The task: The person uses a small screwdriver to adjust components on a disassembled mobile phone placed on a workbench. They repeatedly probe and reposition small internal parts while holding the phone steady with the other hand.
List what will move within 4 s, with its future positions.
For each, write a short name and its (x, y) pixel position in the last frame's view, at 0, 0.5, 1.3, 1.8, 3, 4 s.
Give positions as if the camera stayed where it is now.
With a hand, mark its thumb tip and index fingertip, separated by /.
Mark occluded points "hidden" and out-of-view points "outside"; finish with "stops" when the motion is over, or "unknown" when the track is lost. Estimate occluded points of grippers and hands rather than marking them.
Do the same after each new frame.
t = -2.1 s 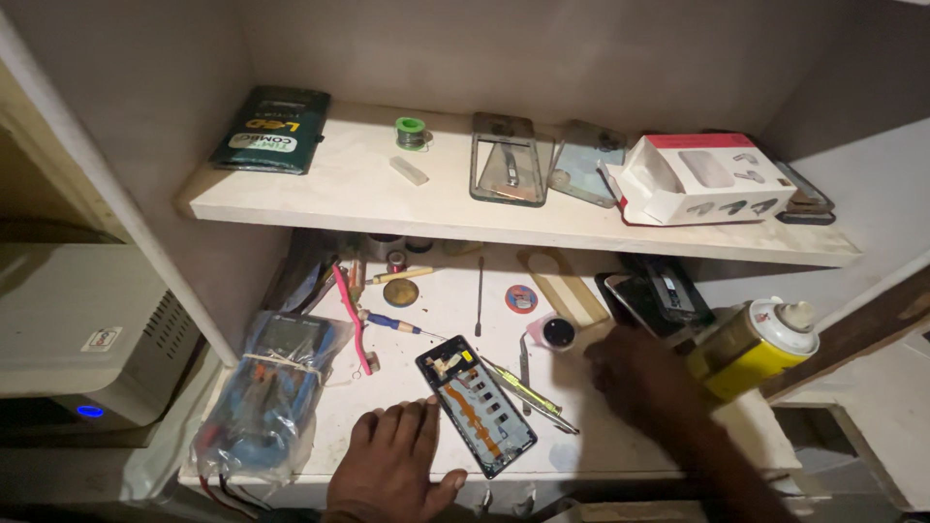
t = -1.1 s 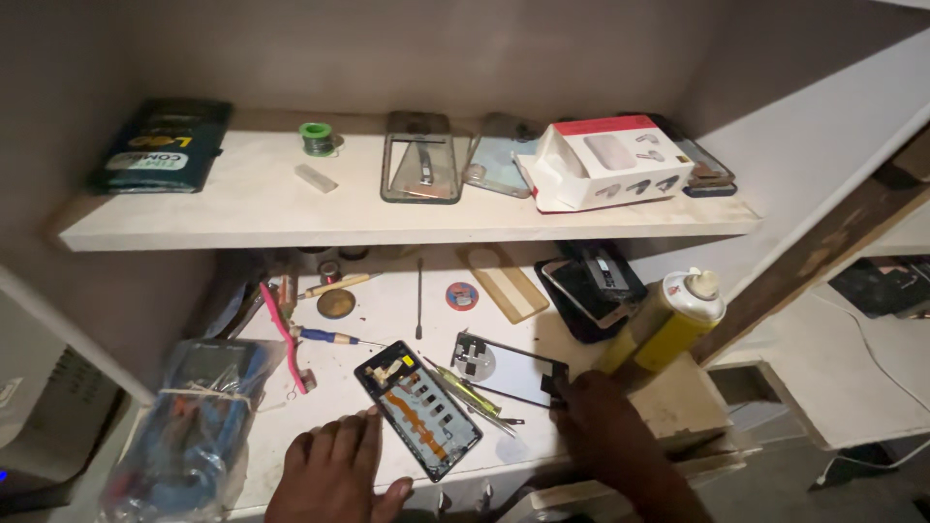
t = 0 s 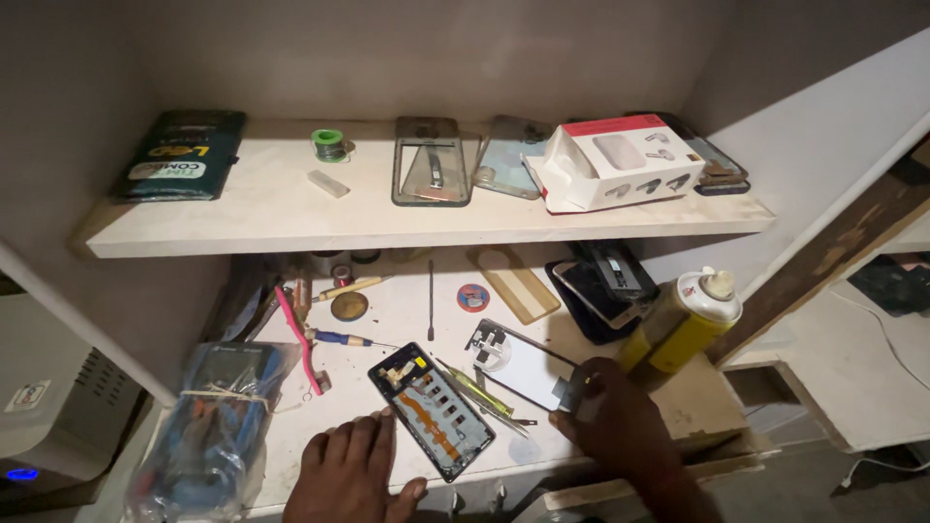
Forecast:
pink phone back cover with black and gray inside: (525, 368) (519, 365) (482, 344) (477, 347) (457, 406) (434, 414)
right hand: (555, 416)/(586, 375) (566, 383)/(573, 378) (530, 402)/(530, 383) (520, 411)/(519, 393) (509, 452)/(507, 450) (463, 482)/(464, 472)

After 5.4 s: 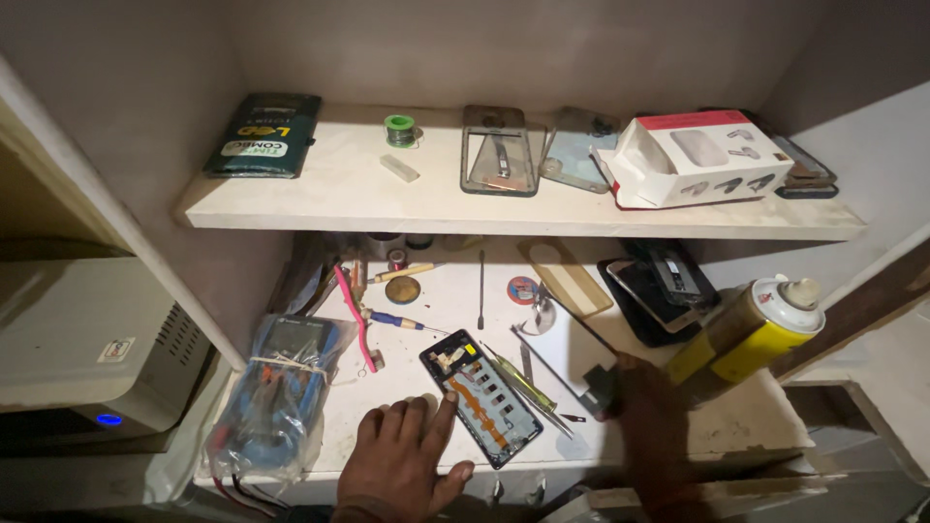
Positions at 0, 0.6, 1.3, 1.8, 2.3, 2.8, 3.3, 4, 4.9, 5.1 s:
opened phone with orange flex cable: (481, 398) (475, 408) (471, 405) (461, 410) stops
left hand: (464, 465)/(443, 394) (463, 468)/(445, 407) (465, 470)/(447, 411) (463, 468)/(439, 411) (465, 470)/(447, 412) (466, 468)/(454, 406) stops
right hand: (607, 380)/(611, 361) (624, 385)/(616, 364) (589, 296)/(583, 293) (575, 298)/(578, 300) (532, 327)/(531, 330) (464, 376)/(467, 372) (464, 382)/(465, 380) stops

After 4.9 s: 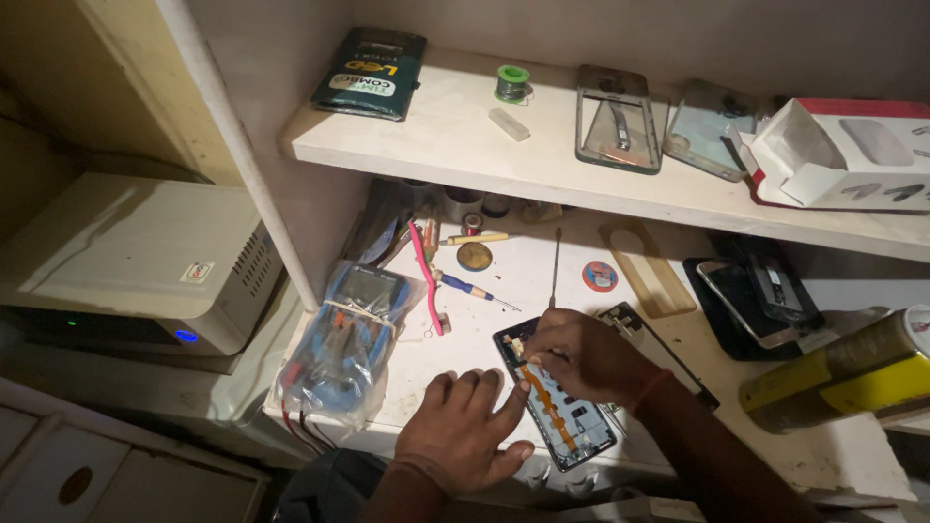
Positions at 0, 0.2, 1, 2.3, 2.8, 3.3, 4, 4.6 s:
small yellow-green screwdriver: (612, 375) (612, 375) (612, 375) (608, 344) (623, 337) (618, 316) (578, 319) (576, 323)
left hand: (525, 448)/(519, 383) (527, 449)/(519, 383) (527, 449)/(518, 383) (524, 449)/(505, 388) (526, 447)/(501, 381) (526, 446)/(506, 368) stops
right hand: (536, 363)/(531, 360) (538, 363)/(533, 363) (535, 359)/(531, 358) (625, 385)/(625, 377) (618, 328)/(625, 311) (583, 322)/(624, 272) (543, 335)/(590, 281) (543, 339)/(585, 283)

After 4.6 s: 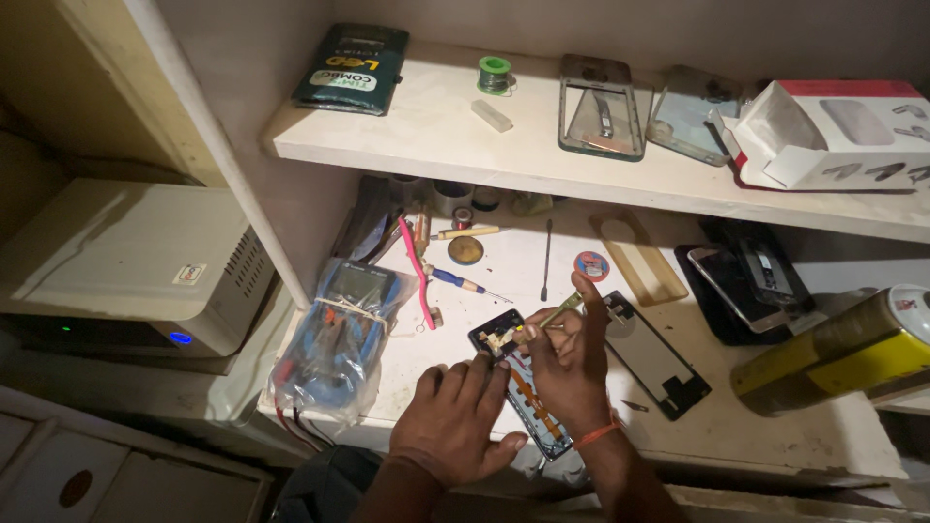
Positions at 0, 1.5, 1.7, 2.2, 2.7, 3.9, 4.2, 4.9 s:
small yellow-green screwdriver: (559, 311) (517, 327) (523, 314) (521, 322) (525, 318) (519, 317) (515, 322) (511, 326)
right hand: (533, 330)/(574, 274) (502, 343)/(513, 312) (501, 330)/(519, 314) (503, 330)/(520, 321) (505, 326)/(523, 317) (511, 325)/(504, 319) (504, 335)/(500, 317) (513, 336)/(495, 314)

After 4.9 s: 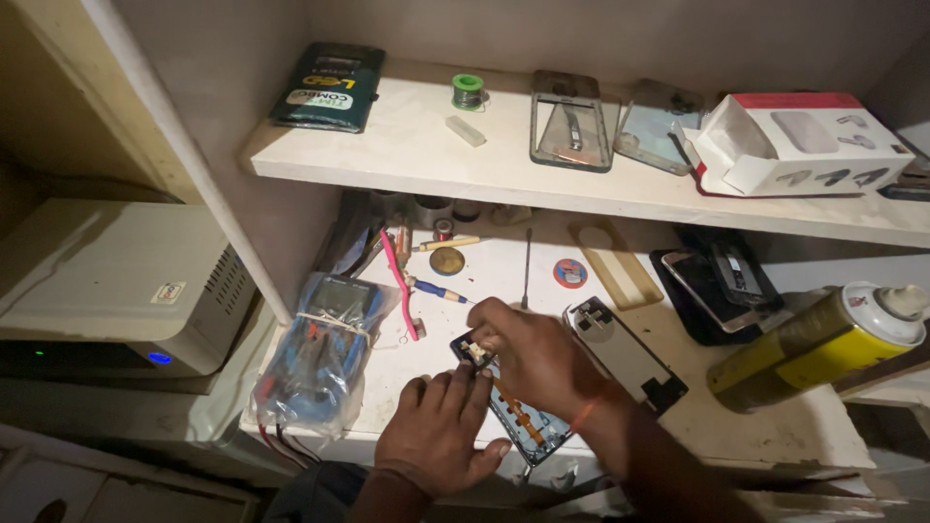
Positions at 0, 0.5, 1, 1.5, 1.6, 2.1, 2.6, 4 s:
small yellow-green screwdriver: (491, 334) (497, 326) (493, 328) (500, 328) (499, 327) (521, 326) (664, 284) (631, 286)
right hand: (494, 345)/(475, 323) (497, 342)/(490, 321) (485, 345)/(488, 320) (505, 340)/(492, 317) (503, 345)/(495, 319) (496, 339)/(513, 318) (641, 284)/(621, 286) (631, 298)/(638, 299)

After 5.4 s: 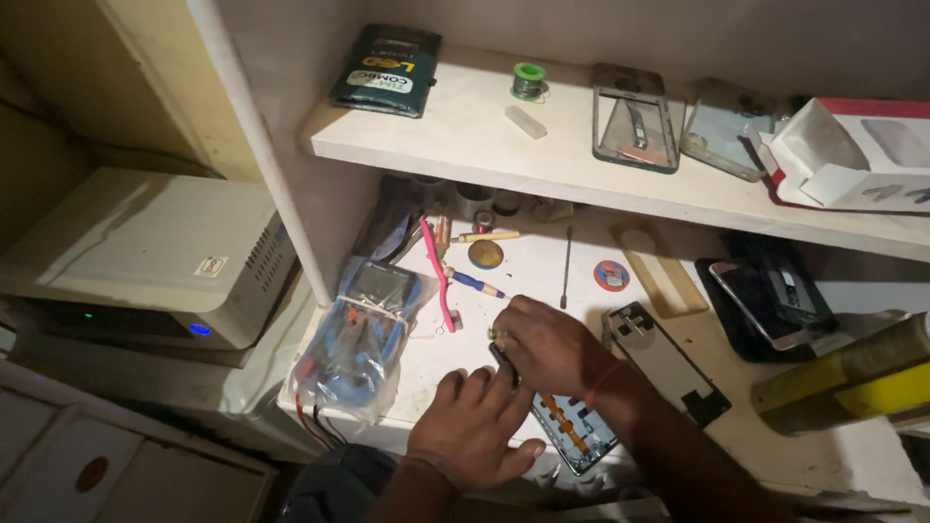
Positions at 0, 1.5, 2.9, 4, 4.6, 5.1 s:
small yellow-green screwdriver: (498, 336) (494, 336) (498, 329) (540, 312) (540, 310) (525, 308)
right hand: (502, 341)/(500, 335) (495, 344)/(492, 337) (498, 334)/(495, 332) (528, 312)/(547, 272) (526, 315)/(542, 276) (509, 317)/(517, 277)

